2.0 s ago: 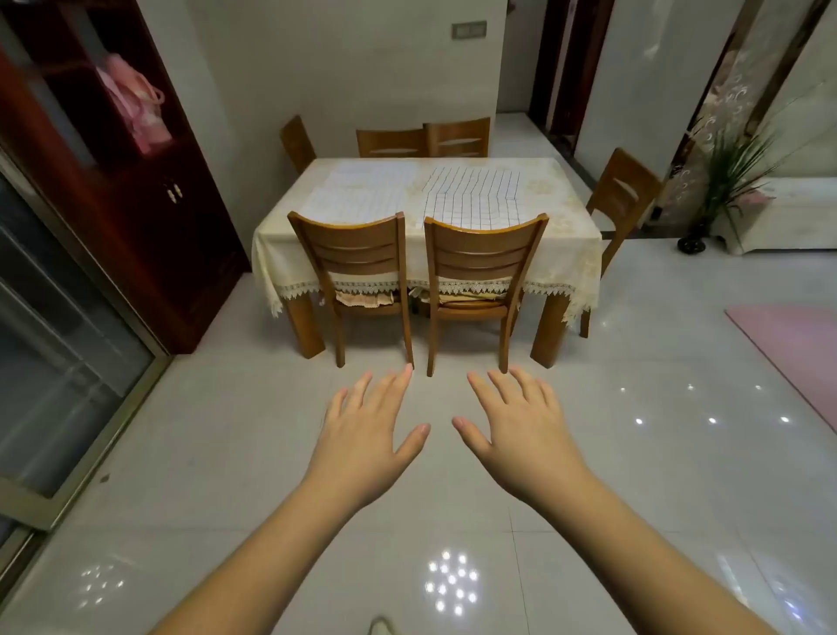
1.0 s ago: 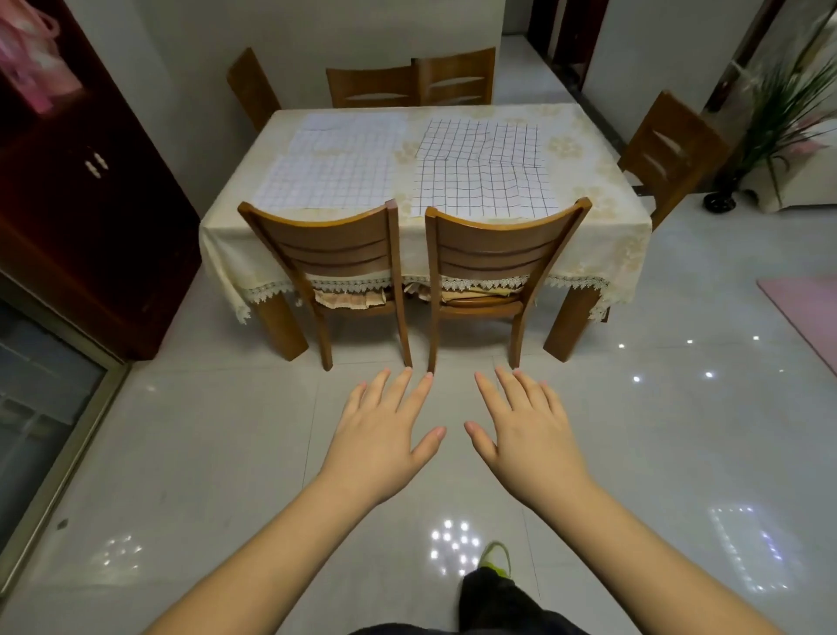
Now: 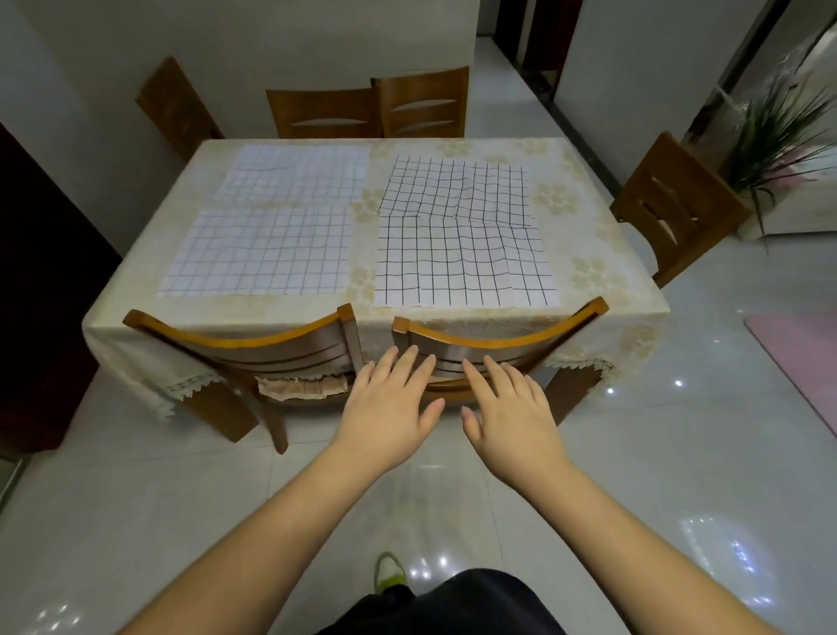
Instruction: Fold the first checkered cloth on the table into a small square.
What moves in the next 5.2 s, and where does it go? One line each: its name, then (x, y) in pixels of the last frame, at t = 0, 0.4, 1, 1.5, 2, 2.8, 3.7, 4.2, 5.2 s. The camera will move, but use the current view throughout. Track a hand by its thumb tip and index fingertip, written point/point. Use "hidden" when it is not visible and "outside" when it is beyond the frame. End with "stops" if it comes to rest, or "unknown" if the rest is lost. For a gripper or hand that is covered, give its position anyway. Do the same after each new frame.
white cloth with black grid: (462, 262) (462, 262) (462, 262) (462, 262) (457, 268) (455, 262) (461, 226) (465, 170) (423, 225)
left hand: (441, 393)/(433, 347) (421, 311)/(417, 278) (452, 244)/(448, 227) (450, 246)/(448, 231) (445, 251)/(445, 239) (457, 231)/(450, 242) (459, 197)/(456, 194) (451, 139)/(461, 120) (395, 202)/(376, 192)
right hand: (466, 413)/(473, 371) (457, 334)/(470, 313) (467, 261)/(471, 239) (457, 276)/(466, 257) (452, 301)/(462, 291) (452, 279)/(456, 264) (467, 262)/(454, 242) (455, 210)/(451, 202) (437, 242)/(442, 226)

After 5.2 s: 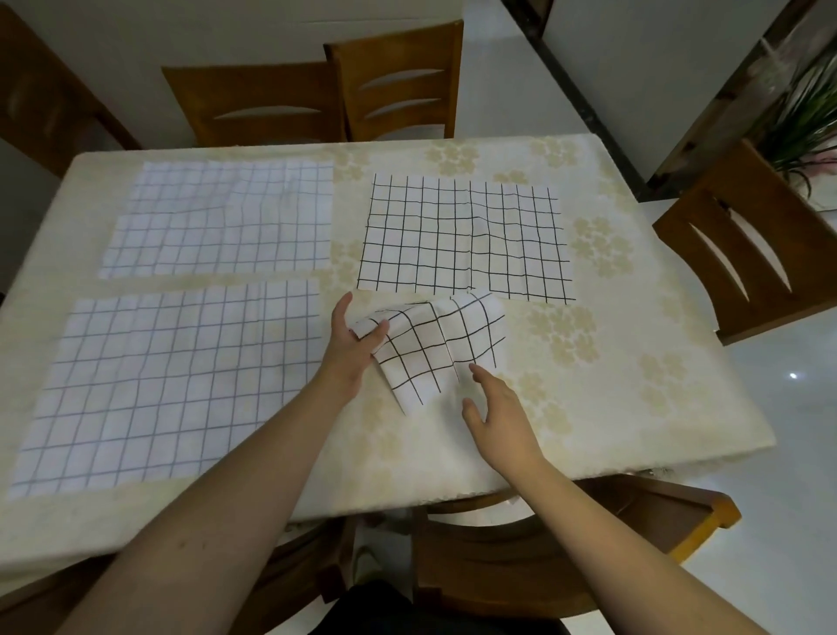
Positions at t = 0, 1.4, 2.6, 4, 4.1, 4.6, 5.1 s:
white cloth with black grid: (435, 346) (460, 365) (462, 423) stops
left hand: (392, 323)/(358, 295) (387, 331)/(386, 324) (395, 394)/(392, 397) (397, 457)/(398, 462) (395, 456)/(398, 461) (394, 457)/(395, 461) (400, 432)/(401, 432)
right hand: (466, 398)/(471, 362) (514, 349)/(514, 337) (521, 375)/(520, 365) (414, 440)/(418, 400) (414, 441)/(417, 402) (477, 407)/(482, 370) (478, 407)/(482, 368)

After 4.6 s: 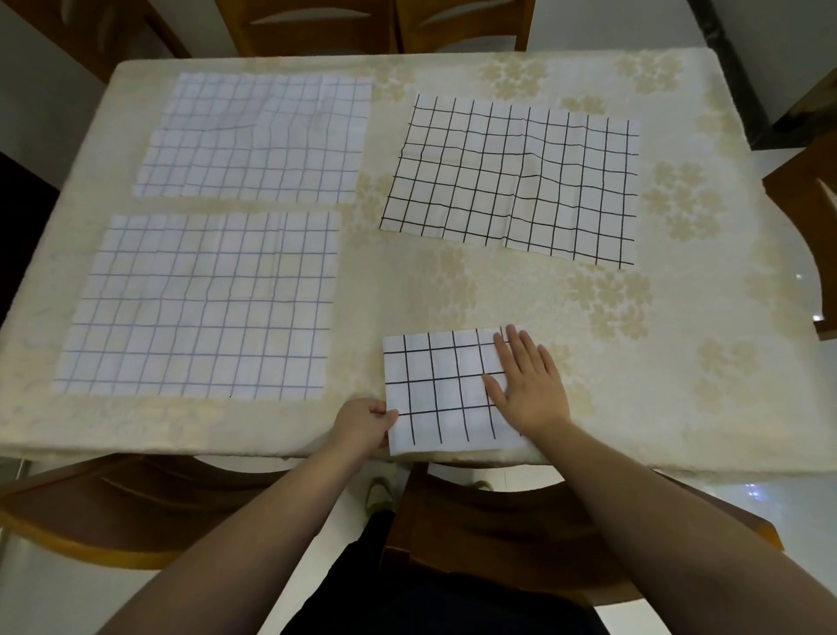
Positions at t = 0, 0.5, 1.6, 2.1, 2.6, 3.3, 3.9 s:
white cloth with black grid: (456, 389) (459, 388) (510, 386) (505, 391) (489, 372) (470, 386) (467, 389)
left hand: (393, 410)/(394, 415) (399, 388)/(401, 387) (493, 354)/(491, 354) (468, 332)/(459, 333) (448, 325)/(445, 327) (413, 358)/(416, 380) (416, 366)/(412, 376)
right hand: (489, 373)/(502, 333) (490, 372)/(503, 331) (532, 352)/(532, 350) (522, 371)/(547, 356) (555, 341)/(570, 335) (438, 382)/(444, 352) (472, 389)/(488, 352)

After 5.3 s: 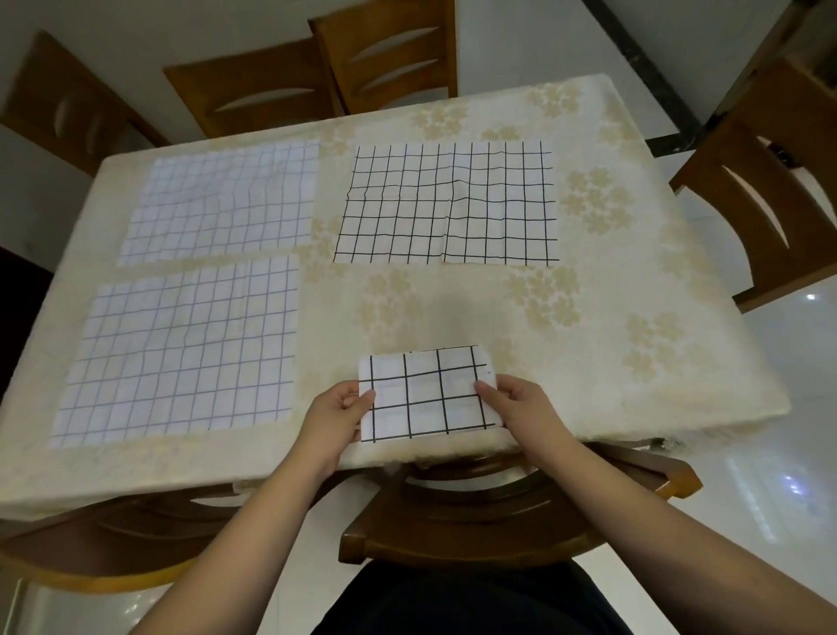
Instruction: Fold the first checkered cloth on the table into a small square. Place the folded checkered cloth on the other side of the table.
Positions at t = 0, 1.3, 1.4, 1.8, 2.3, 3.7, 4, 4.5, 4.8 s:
white cloth with black grid: (426, 393) outside outside outside outside outside outside outside outside
left hand: (373, 393)/(380, 396) (656, 604)/(663, 592) outside/(751, 628) outside outside outside outside outside outside
right hand: (479, 382)/(487, 408) outside outside outside outside outside outside outside outside

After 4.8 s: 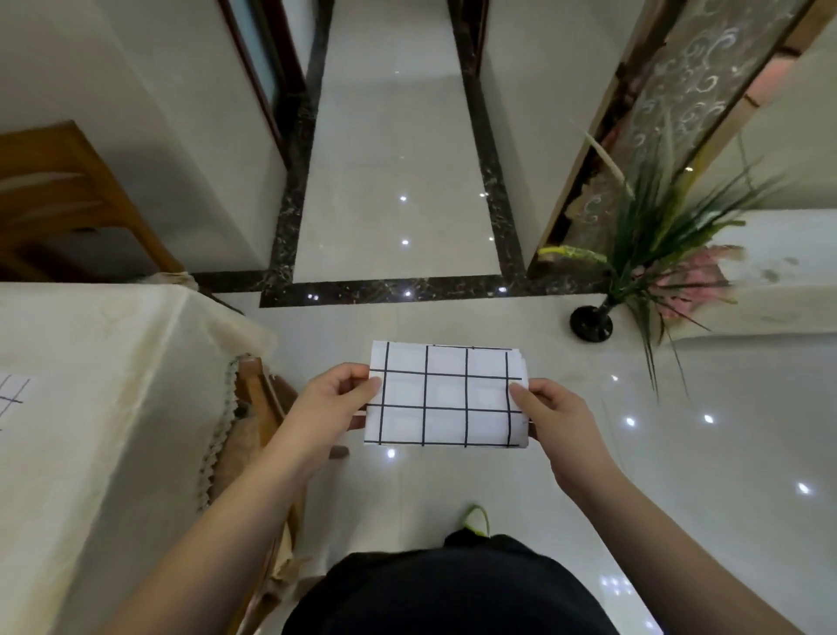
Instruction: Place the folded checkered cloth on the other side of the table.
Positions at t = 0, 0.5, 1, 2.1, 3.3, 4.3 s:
white cloth with black grid: (446, 395) (388, 279) (281, 209) (164, 178) (50, 288) (46, 308)
left hand: (379, 380)/(383, 378) (329, 295)/(336, 296) (238, 240)/(246, 243) (155, 241)/(157, 242) (115, 326)/(115, 326) (103, 319)/(96, 346)
right hand: (516, 389)/(505, 397) (442, 264)/(435, 271) (331, 192)/(327, 197) (187, 173)/(184, 180) (28, 296)/(36, 301) (78, 321)/(75, 347)

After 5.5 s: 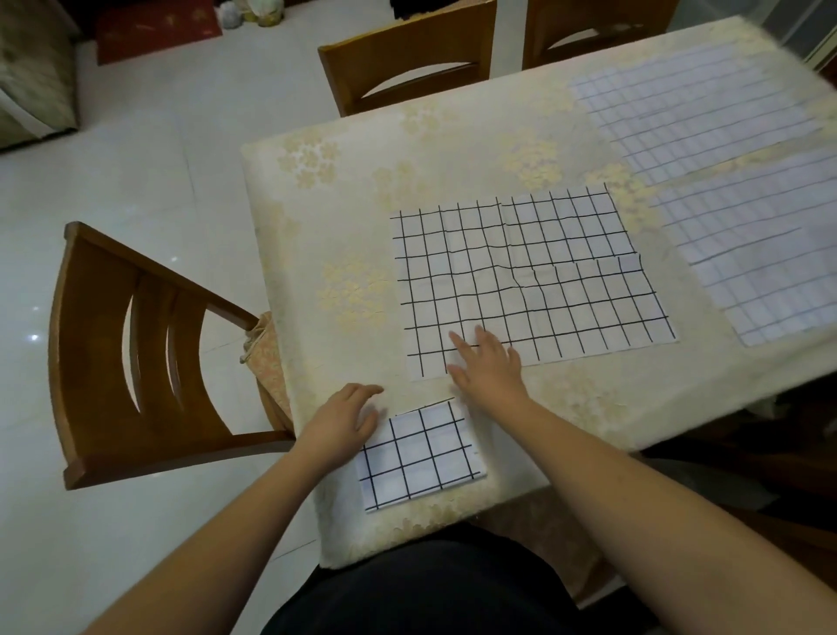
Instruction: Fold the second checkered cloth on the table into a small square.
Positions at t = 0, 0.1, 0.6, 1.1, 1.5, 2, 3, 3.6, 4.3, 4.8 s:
white cloth with black grid: (526, 276) (526, 276) (524, 284) (502, 353) (498, 363) (498, 375) (495, 349) (465, 353) (457, 261) (450, 351)
left hand: (380, 406)/(382, 384) (381, 411)/(383, 388) (362, 401)/(367, 403) (366, 357)/(369, 368) (427, 336)/(430, 332) (454, 286)/(451, 266) (439, 249)/(433, 257) (392, 254)/(397, 252) (322, 147)/(333, 168) (328, 317)/(325, 312)
right hand: (452, 362)/(457, 331) (441, 368)/(452, 338) (455, 343)/(470, 326) (490, 417)/(479, 433) (535, 439)/(543, 428) (546, 442)/(580, 451) (587, 417)/(598, 422) (569, 406)/(574, 404) (546, 347)/(548, 345) (432, 459)/(448, 434)

